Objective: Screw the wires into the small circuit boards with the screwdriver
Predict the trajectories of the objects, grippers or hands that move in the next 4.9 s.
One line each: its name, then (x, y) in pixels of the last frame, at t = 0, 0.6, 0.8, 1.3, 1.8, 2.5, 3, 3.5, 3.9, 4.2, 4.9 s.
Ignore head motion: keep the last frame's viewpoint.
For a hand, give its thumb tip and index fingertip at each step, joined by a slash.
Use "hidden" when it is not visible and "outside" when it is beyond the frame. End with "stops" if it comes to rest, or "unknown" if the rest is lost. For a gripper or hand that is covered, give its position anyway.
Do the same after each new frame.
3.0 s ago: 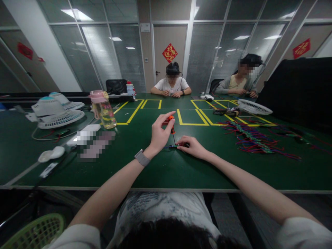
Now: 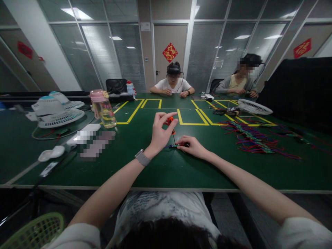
orange and black screwdriver: (173, 130) (173, 129) (173, 130) (172, 131) (172, 130) (165, 121) (171, 142) (170, 142) (170, 142) (170, 142) (154, 119)
left hand: (175, 120)/(177, 113) (172, 119)/(177, 110) (175, 120)/(176, 112) (175, 121)/(175, 113) (173, 120)/(172, 112) (169, 120)/(173, 116) (173, 148)/(174, 145) (173, 148)/(174, 145) (173, 149)/(174, 145) (173, 149)/(174, 145) (165, 114)/(166, 117)

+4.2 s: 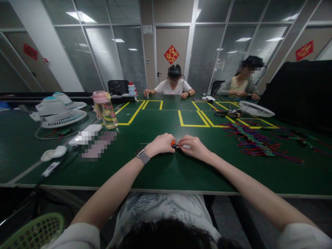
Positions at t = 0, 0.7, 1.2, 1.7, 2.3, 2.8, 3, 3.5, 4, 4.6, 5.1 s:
orange and black screwdriver: (171, 143) (156, 120) (166, 128) (169, 132) stops
small circuit board with red and blue wires: (176, 147) (174, 148) (228, 157) (245, 158) (233, 154) (239, 158) (238, 158) (239, 158) (245, 160) stops
left hand: (174, 150)/(175, 146) (166, 116)/(167, 119) (176, 125)/(176, 129) (178, 130)/(179, 133) (180, 131)/(180, 134) stops
right hand: (180, 147)/(177, 148) (178, 148)/(177, 148) (233, 162)/(231, 161) (249, 161)/(248, 160) (236, 155)/(235, 155) (245, 161)/(243, 160) (244, 161)/(242, 159) (245, 163)/(243, 161) (250, 163)/(248, 161) (251, 163)/(248, 162) (246, 160)/(247, 162)

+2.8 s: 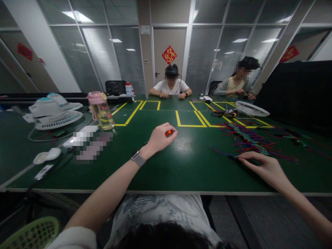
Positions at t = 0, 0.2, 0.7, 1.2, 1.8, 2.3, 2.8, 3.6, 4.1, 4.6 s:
small circuit board with red and blue wires: (235, 158) (234, 157) (235, 158) (241, 159) (240, 159) (239, 158) (259, 165) (264, 160) (266, 158) (266, 156)
right hand: (240, 161)/(239, 159) (240, 161)/(238, 159) (241, 162)/(239, 160) (246, 163)/(244, 161) (246, 163)/(244, 161) (242, 160)/(243, 161) (269, 170)/(263, 168) unknown

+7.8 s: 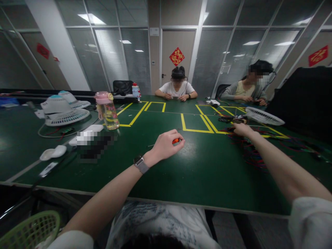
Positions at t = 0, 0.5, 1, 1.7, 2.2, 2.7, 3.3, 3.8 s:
orange and black screwdriver: (174, 141) (174, 141) (175, 141) (173, 138) (176, 140) (179, 141) (181, 143) (181, 143)
left hand: (184, 141)/(183, 144) (184, 142)/(183, 144) (184, 141)/(183, 143) (175, 124)/(175, 120) (181, 130)/(181, 126) (185, 133)/(186, 129) (183, 130)/(190, 128) (184, 131)/(192, 127)

